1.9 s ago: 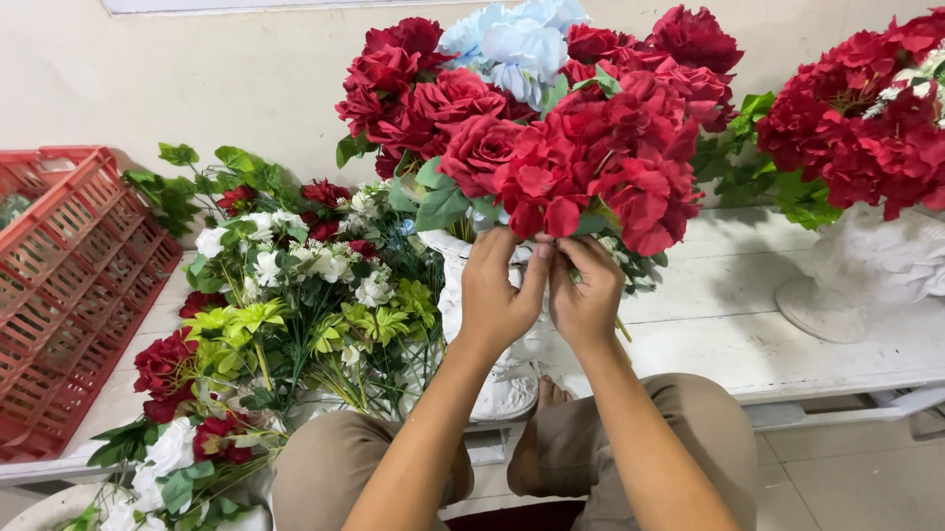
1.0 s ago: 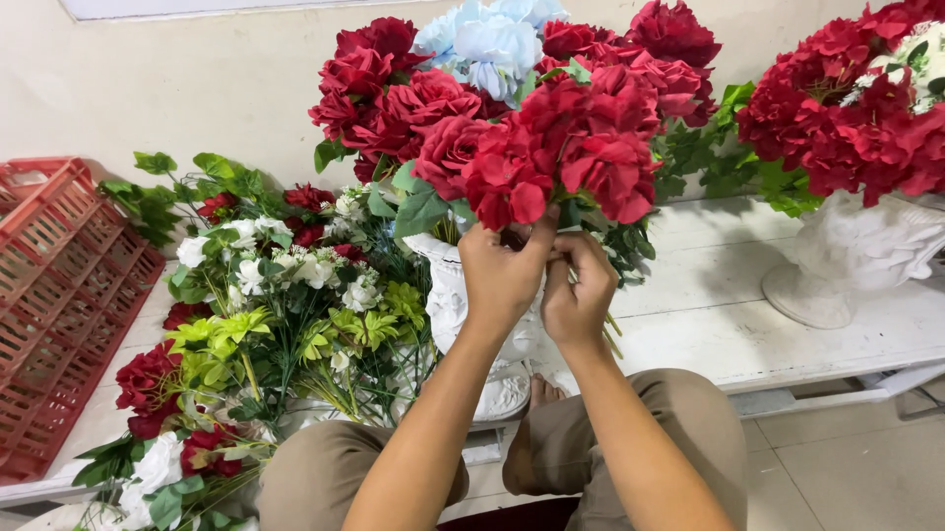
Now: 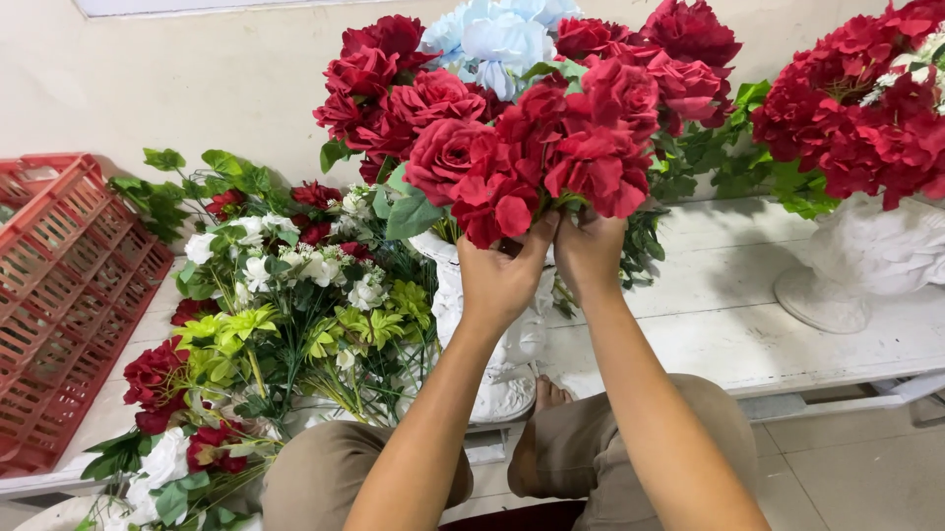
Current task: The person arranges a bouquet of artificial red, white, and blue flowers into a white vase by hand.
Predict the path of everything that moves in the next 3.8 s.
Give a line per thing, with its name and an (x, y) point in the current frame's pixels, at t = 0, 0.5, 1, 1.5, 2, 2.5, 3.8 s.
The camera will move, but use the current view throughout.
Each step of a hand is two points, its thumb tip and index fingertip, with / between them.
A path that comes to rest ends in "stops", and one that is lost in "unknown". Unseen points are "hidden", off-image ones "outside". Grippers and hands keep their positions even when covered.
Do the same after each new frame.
left hand: (551, 213)/(540, 194) (534, 208)/(521, 230) (544, 198)/(545, 205) (534, 213)/(554, 240) (532, 220)/(548, 227) (544, 246)/(534, 229) (521, 262)/(502, 243)
right hand: (579, 193)/(584, 168) (600, 190)/(607, 167) (630, 214)/(628, 196) (609, 229)/(623, 202) (579, 251)/(628, 212) (547, 251)/(560, 226) (535, 262)/(533, 246)

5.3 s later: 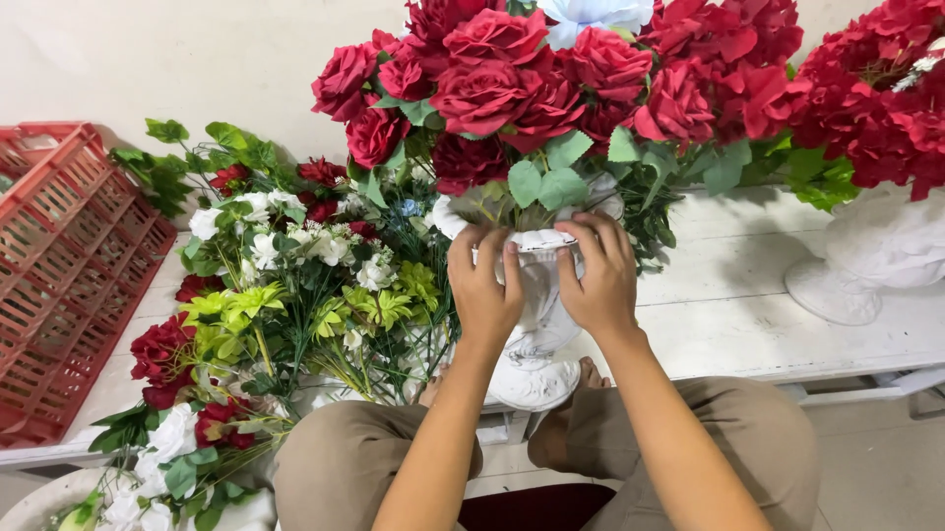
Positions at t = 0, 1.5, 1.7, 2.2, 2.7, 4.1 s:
white ornate pedestal vase: (536, 298) (545, 289) (551, 285) (631, 250) (784, 223) (745, 233)
red and blue artificial flower bouquet: (554, 71) (575, 75) (584, 72) (694, 40) outside (881, 120)
left hand: (508, 244)/(505, 229) (558, 229)/(463, 221) (561, 223)/(466, 214) (642, 183)/(526, 169) (816, 174)/(714, 133) (767, 217)/(706, 176)
right hand: (564, 246)/(558, 226) (561, 216)/(627, 223) (570, 219)/(631, 222) (636, 172)/(700, 182) (819, 165)/(901, 188) (758, 232)/(828, 251)

